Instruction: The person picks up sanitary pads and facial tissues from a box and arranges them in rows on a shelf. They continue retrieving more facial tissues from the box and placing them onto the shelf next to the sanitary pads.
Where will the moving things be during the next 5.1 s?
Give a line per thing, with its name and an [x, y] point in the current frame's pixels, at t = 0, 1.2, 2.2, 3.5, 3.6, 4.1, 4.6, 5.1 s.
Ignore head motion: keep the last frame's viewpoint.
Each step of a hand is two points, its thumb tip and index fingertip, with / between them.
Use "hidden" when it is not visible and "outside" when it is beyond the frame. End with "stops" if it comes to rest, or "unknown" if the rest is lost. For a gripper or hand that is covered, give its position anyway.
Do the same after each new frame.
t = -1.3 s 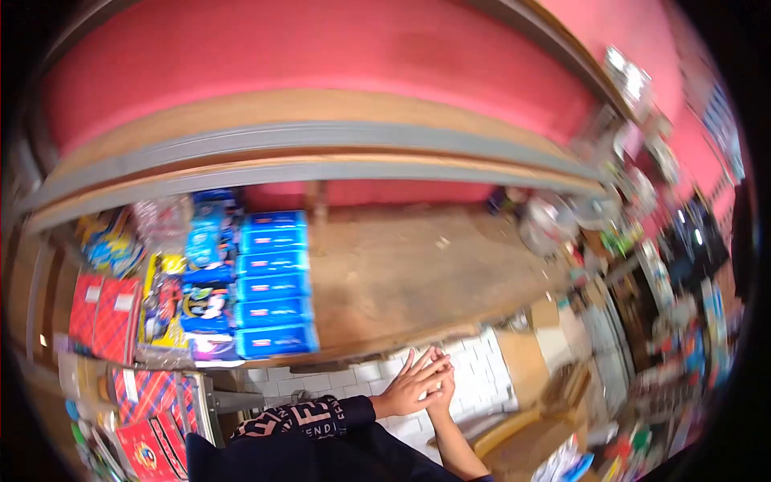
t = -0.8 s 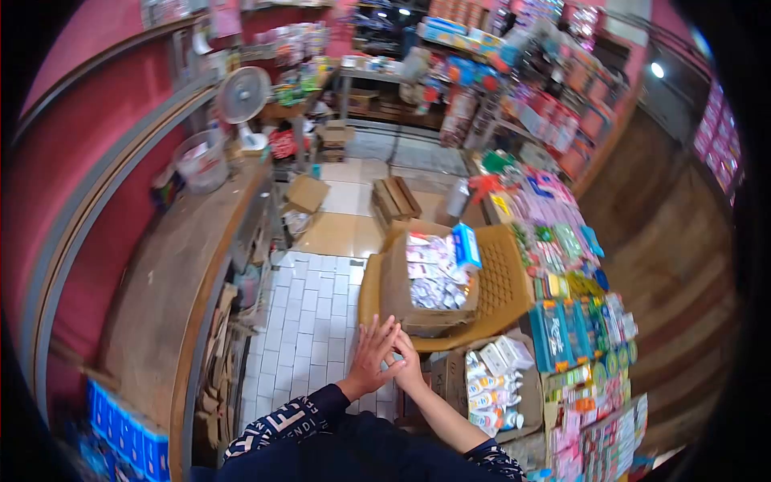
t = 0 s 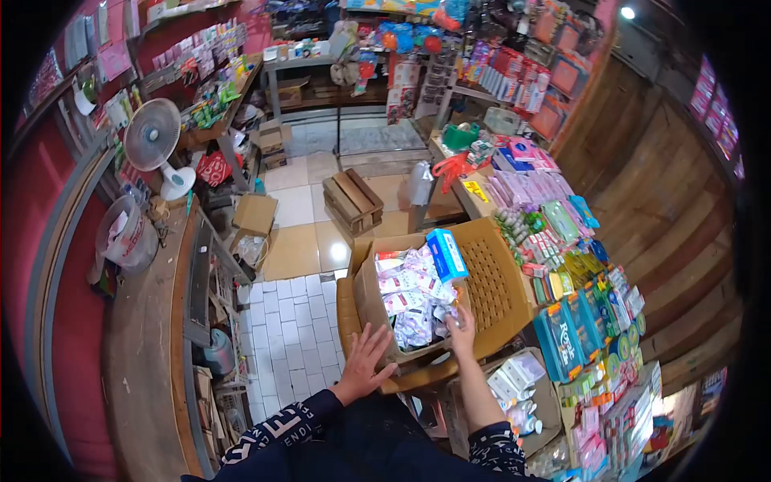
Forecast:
blue facial tissue pack: [447, 255] [441, 252] [205, 460] hidden hidden hidden hidden hidden
left hand: [395, 366]/[390, 333] [408, 336]/[397, 312] [265, 467]/[229, 460] outside outside outside outside outside
right hand: [447, 317]/[456, 306] [447, 272]/[461, 262] [243, 450]/[220, 432] [101, 473]/[108, 474] [102, 477]/[111, 479] outside outside [122, 458]/[125, 456]

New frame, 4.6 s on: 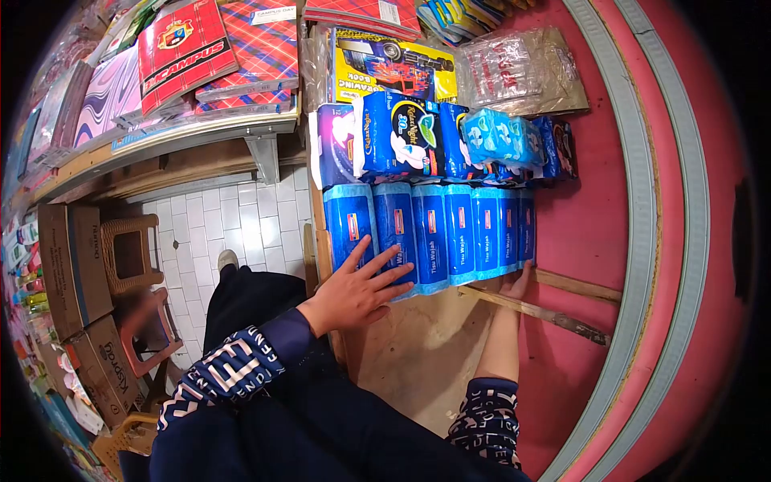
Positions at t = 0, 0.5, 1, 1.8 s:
left hand: [388, 312]/[410, 285] [384, 325]/[420, 300] [240, 397]/[273, 413] [197, 476]/outside
right hand: [530, 261]/[525, 257] [479, 379]/[474, 374] [269, 470]/[271, 466] [160, 481]/[162, 481]

